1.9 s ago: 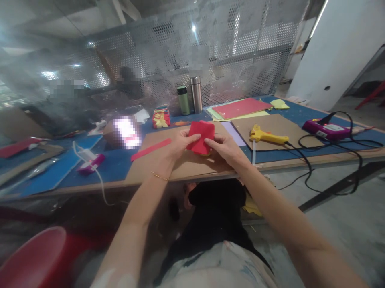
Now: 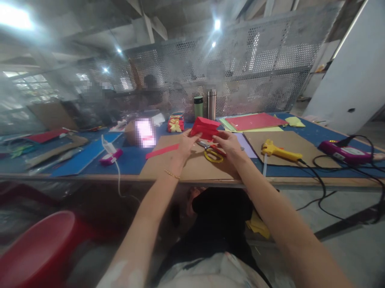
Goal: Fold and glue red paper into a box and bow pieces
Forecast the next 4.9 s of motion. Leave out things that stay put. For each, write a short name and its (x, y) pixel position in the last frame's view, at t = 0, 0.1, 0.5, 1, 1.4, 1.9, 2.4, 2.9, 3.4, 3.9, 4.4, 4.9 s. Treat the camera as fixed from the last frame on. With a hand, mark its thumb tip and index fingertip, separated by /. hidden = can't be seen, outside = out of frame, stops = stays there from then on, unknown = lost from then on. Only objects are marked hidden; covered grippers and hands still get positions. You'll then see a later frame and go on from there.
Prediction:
folded red paper box piece: (205, 129) (205, 130) (205, 133) (204, 135) (205, 135) (211, 133) (212, 133) stops
right hand: (212, 135)/(214, 135) (214, 133)/(217, 133) (209, 135)/(207, 135) (209, 139)/(207, 140) (206, 141)/(201, 140) (205, 140)/(206, 140) (206, 141)/(206, 140) (206, 141)/(206, 140) (206, 142)/(207, 140) (208, 137)/(208, 138) stops

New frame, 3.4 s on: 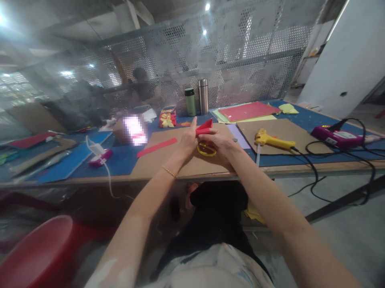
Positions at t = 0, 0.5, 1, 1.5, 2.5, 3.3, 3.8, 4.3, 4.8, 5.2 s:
folded red paper box piece: (204, 127) (203, 126) (203, 127) (205, 127) (205, 129) (200, 126) (197, 123) (196, 123) (196, 130) (187, 125)
left hand: (199, 135)/(196, 116) (199, 133)/(197, 116) (199, 135)/(202, 122) (197, 129)/(197, 128) (197, 129)/(197, 131) (197, 128)/(196, 124) (188, 122)/(186, 120) (186, 122)/(184, 122) (190, 123)/(186, 124) (182, 119)/(179, 120)
right hand: (197, 137)/(198, 134) (198, 131)/(199, 132) (198, 131)/(199, 131) (199, 131)/(199, 131) (198, 131)/(199, 132) (201, 126)/(199, 128) (212, 119)/(211, 120) (200, 131)/(204, 115) (199, 133)/(201, 118) (203, 123)/(204, 132)

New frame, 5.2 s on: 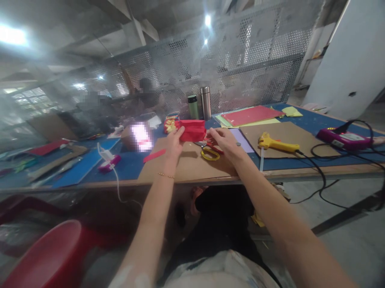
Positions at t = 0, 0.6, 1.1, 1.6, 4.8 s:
folded red paper box piece: (191, 130) (196, 132) (203, 148) (210, 142) (191, 158)
red paper strip: (158, 154) (158, 154) (158, 154) (158, 154) (168, 152)
yellow-handled and red-handled scissors: (210, 152) (210, 152) (210, 152) (210, 152) (218, 133)
left hand: (186, 125)/(183, 126) (190, 126)/(186, 126) (201, 138)/(199, 137) (205, 136)/(201, 129) (167, 156)/(167, 157)
right hand: (206, 128)/(208, 136) (200, 142)/(199, 136) (202, 136)/(201, 138) (206, 141)/(208, 138) (216, 131)/(215, 130)

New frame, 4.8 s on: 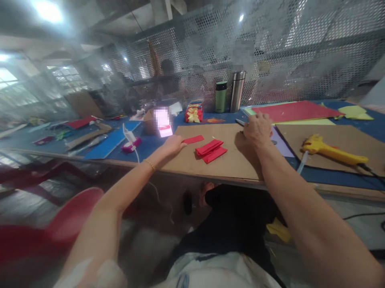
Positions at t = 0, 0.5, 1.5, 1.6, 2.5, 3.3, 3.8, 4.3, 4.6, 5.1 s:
folded red paper box piece: (211, 150) (208, 145) (206, 138) stops
red paper strip: (189, 141) (184, 153) (221, 157) (220, 158) (217, 157) (216, 157) (218, 158) stops
yellow-handled and red-handled scissors: (248, 126) (256, 132) stops
left hand: (186, 145)/(185, 146) (180, 162)/(178, 159) (211, 157)/(214, 158) (206, 157)/(209, 159) (202, 155)/(200, 159) (203, 154)/(198, 159) stops
right hand: (245, 124)/(243, 123) (214, 149)/(216, 140) (230, 158)/(228, 164) (230, 159)/(230, 166) (231, 157)/(233, 161) (232, 156)/(234, 162) (235, 156)/(242, 160) (237, 155)/(243, 158) (239, 155)/(243, 157) (240, 162)/(237, 166)

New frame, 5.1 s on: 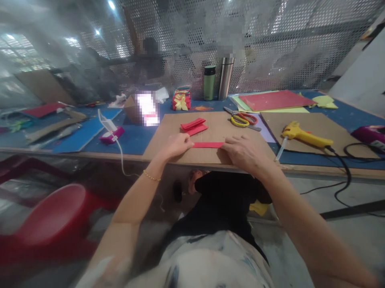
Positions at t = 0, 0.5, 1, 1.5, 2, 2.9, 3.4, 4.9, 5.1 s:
red paper strip: (208, 145) (207, 145) (205, 145) (203, 146) (201, 145) (198, 145) stops
left hand: (190, 145)/(185, 147) (190, 145)/(185, 147) (190, 145)/(186, 147) (191, 145)/(186, 147) (191, 145)/(186, 148) (182, 144)/(179, 147) (176, 143)/(177, 142) (184, 150)/(199, 145) (184, 152)/(200, 143)
right hand: (226, 150)/(223, 153) (223, 153)/(216, 152) (217, 151)/(213, 153) (209, 154)/(210, 158) (209, 153)/(206, 154) stops

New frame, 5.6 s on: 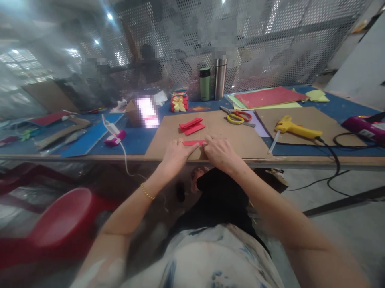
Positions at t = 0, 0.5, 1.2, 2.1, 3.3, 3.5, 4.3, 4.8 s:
red paper strip: (196, 143) (205, 143) (201, 143) (200, 143) (198, 144) (196, 143) (203, 142) (203, 142)
left hand: (185, 149)/(198, 143) (185, 150)/(197, 143) (186, 149)/(198, 143) (184, 141)/(184, 142) (180, 148)/(176, 148) (176, 148)/(172, 148) (201, 151)/(200, 149) (202, 151)/(203, 146)
right hand: (206, 148)/(205, 152) (228, 147)/(224, 150) (212, 148)/(210, 151) (214, 149)/(210, 151) (213, 150)/(211, 152) (214, 150)/(210, 152) (212, 150)/(204, 147) (214, 149)/(211, 152)

